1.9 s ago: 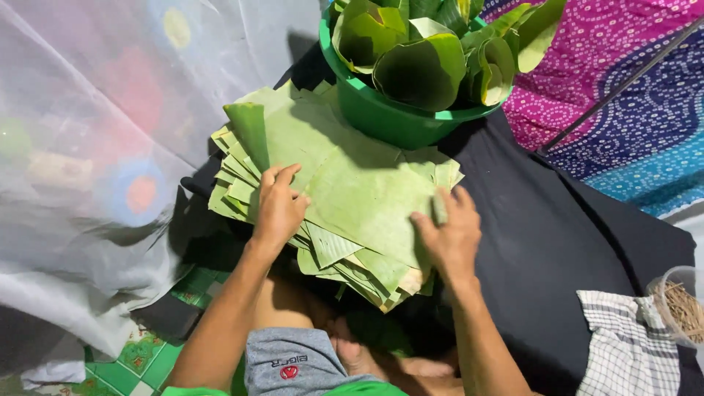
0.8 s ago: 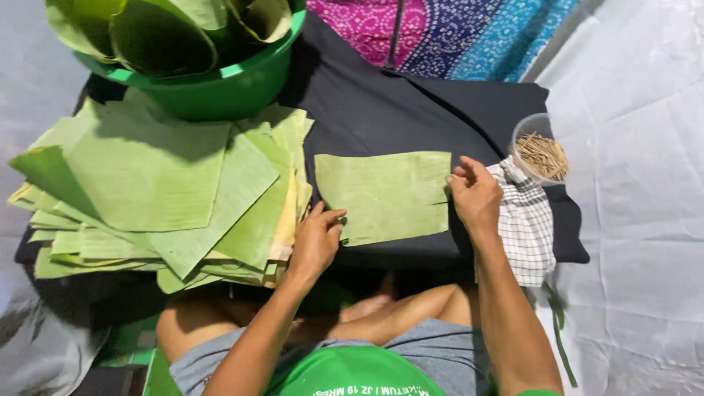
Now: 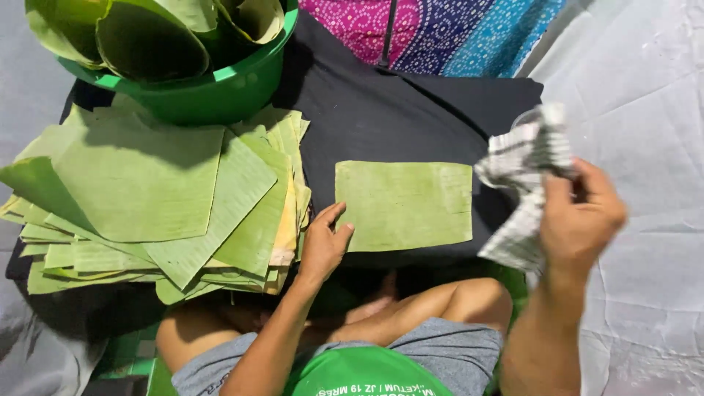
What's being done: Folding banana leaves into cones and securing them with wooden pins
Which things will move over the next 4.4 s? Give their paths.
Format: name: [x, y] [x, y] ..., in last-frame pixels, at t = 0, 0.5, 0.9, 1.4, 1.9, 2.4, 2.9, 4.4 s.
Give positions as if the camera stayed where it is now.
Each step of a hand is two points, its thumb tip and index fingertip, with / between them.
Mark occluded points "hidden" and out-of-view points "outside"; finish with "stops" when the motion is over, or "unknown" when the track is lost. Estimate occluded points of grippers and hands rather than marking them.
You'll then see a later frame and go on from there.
banana leaf piece: [404, 206] [404, 206] [404, 206] [404, 206] [404, 206] [426, 212] [438, 187] [368, 212]
white checkered cloth: [528, 187] [377, 218] [446, 201] [397, 206] [463, 199] [479, 198] [625, 203] [422, 187]
left hand: [349, 228]/[343, 207] [340, 229]/[342, 216] [341, 229]/[338, 203] [341, 228]/[334, 208] [341, 231]/[346, 206] [338, 235]/[357, 212] [361, 175]/[363, 173] [334, 186]/[330, 180]
right hand: [553, 177]/[565, 160] [334, 204]/[333, 183] [416, 182]/[427, 163] [354, 203]/[356, 184] [432, 178]/[434, 159] [493, 172]/[489, 161] [588, 196]/[597, 177] [472, 161]/[459, 149]

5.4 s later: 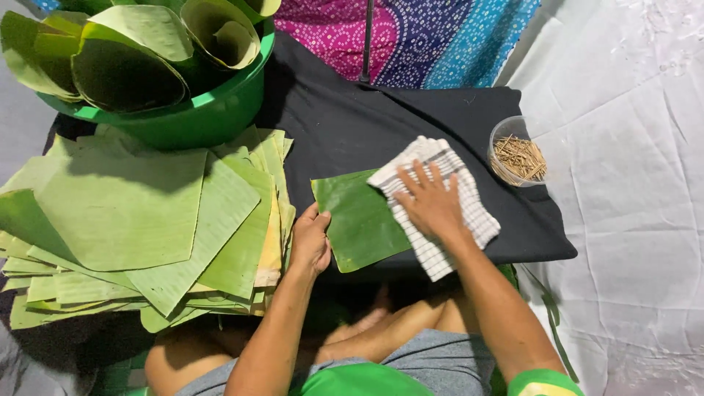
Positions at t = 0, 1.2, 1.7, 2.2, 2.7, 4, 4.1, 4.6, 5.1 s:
banana leaf piece: [368, 218] [393, 233] [390, 241] [401, 243] [418, 246] [421, 226] stops
white checkered cloth: [435, 206] [487, 217] [515, 210] stops
left hand: [327, 212]/[326, 198] [316, 206]/[321, 182] [389, 300]/[407, 279] [367, 307]/[357, 262] [389, 289]/[399, 276] [425, 247]/[423, 222] [417, 236]/[413, 211] [414, 209]/[406, 193] [399, 185]/[398, 170]
right hand: [397, 194]/[400, 174] [446, 198]/[448, 186] [425, 238]/[413, 226] [433, 254]/[418, 241] [468, 242]/[453, 238] [463, 235]/[461, 220] [473, 224]/[473, 205] [465, 240]/[458, 206] [461, 237]/[443, 222]

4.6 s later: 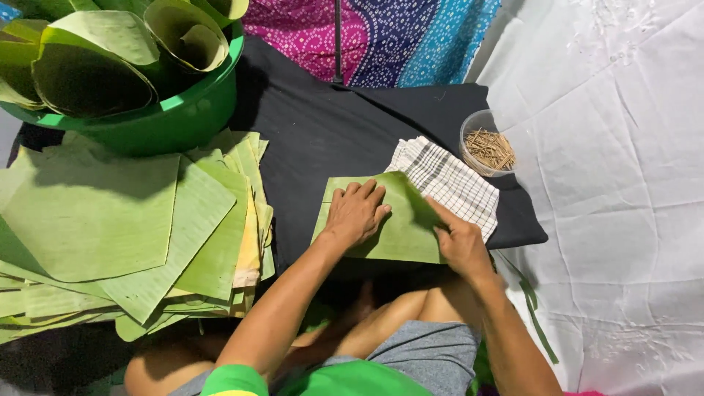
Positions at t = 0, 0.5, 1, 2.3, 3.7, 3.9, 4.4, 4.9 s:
banana leaf piece: [391, 220] [389, 222] [392, 227] [372, 226] [384, 188] [391, 186] [341, 183] [361, 193]
left hand: [389, 207]/[381, 191] [373, 184]/[372, 168] [385, 206]/[397, 192] [349, 208]/[361, 188] [352, 176]/[354, 164] [369, 187]/[360, 176] [359, 202]/[332, 187] [370, 222]/[374, 212]
right hand: [439, 234]/[431, 201] [435, 231]/[417, 217] [437, 236]/[428, 212] [399, 215]/[401, 210] [480, 212]/[442, 212] [410, 222]/[410, 203] [355, 259]/[370, 206] [371, 236]/[379, 208]

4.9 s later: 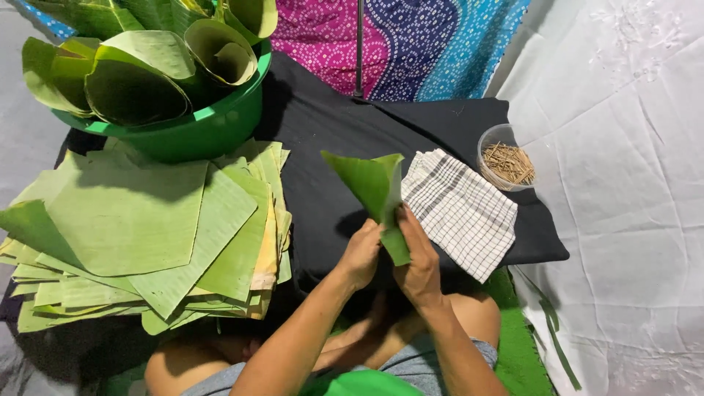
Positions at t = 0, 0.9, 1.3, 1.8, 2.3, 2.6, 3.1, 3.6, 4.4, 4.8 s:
banana leaf piece: [377, 196] [366, 222] [358, 221] [363, 213] [362, 215] [363, 221] [369, 226] [360, 227] [361, 218] [364, 217]
left hand: [385, 225]/[390, 216] [365, 209]/[359, 210] [372, 205]/[364, 211] [377, 228]/[368, 216] [377, 230]/[365, 216] [368, 237]/[359, 219] [369, 246]/[371, 230] [365, 236]/[364, 222] [362, 230]/[360, 213] [365, 230]/[365, 213]
right hand: [386, 236]/[395, 209] [404, 245]/[386, 213] [369, 238]/[379, 213] [370, 236]/[381, 212] [386, 236]/[382, 224] [399, 224]/[393, 219] [382, 229]/[378, 211] [363, 259]/[367, 218] [380, 254]/[384, 220] [374, 248]/[378, 213]

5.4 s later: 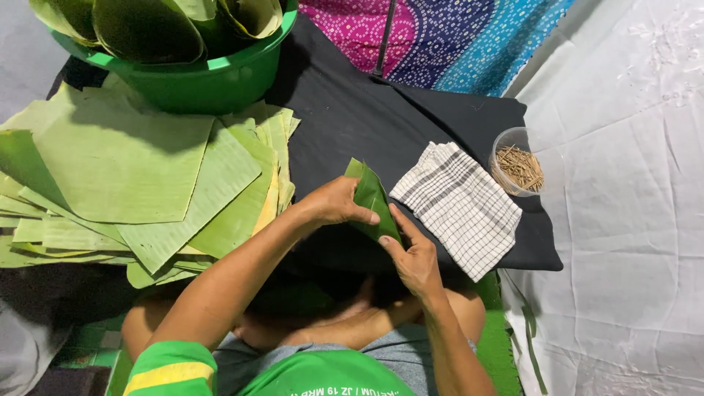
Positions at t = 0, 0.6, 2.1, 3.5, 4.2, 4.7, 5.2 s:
banana leaf piece: [374, 204] [382, 200] [414, 210] [452, 193] [399, 202] [371, 211] [365, 215]
thin wooden pin: hidden hidden hidden hidden [422, 223] [388, 228] [387, 232]
left hand: [376, 223]/[377, 202] [385, 219]/[380, 196] [413, 226]/[405, 208] [459, 208]/[446, 192] [403, 217]/[392, 200] [377, 229]/[368, 214] [375, 232]/[365, 228]
right hand: [381, 238]/[391, 203] [403, 236]/[413, 212] [530, 203]/[535, 196] [535, 181]/[531, 169] [423, 231]/[421, 221] [394, 241]/[391, 232] [391, 245]/[389, 236]

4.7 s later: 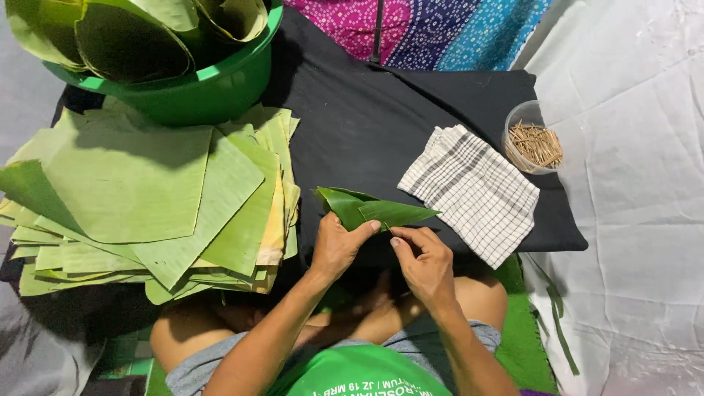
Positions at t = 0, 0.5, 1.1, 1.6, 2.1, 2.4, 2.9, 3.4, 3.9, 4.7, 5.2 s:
banana leaf piece: [371, 210] [365, 215] [371, 215] [375, 216] [375, 213] [367, 216] [367, 228] [368, 220] [396, 228] [373, 257] [373, 259]
thin wooden pin: [388, 228] [388, 232] [387, 231] [384, 235] [388, 229] [376, 247] [370, 255] [376, 254] hidden hidden hidden
left hand: [378, 228]/[368, 213] [376, 232]/[366, 229] [385, 230]/[367, 221] [375, 221]/[361, 209] [377, 221]/[366, 209] [378, 235]/[369, 215] [362, 224]/[360, 205] [336, 173]/[317, 150] [388, 262]/[370, 213] [364, 241]/[366, 224] [366, 243]/[363, 226]
right hand: [396, 240]/[392, 231] [393, 245]/[391, 235] [394, 235]/[392, 231] [390, 241]/[391, 233] [394, 237]/[402, 226] [399, 248]/[399, 224] [391, 257]/[386, 236] [397, 259]/[397, 233] [400, 267]/[407, 236] [382, 296]/[393, 242] [385, 298]/[391, 245]

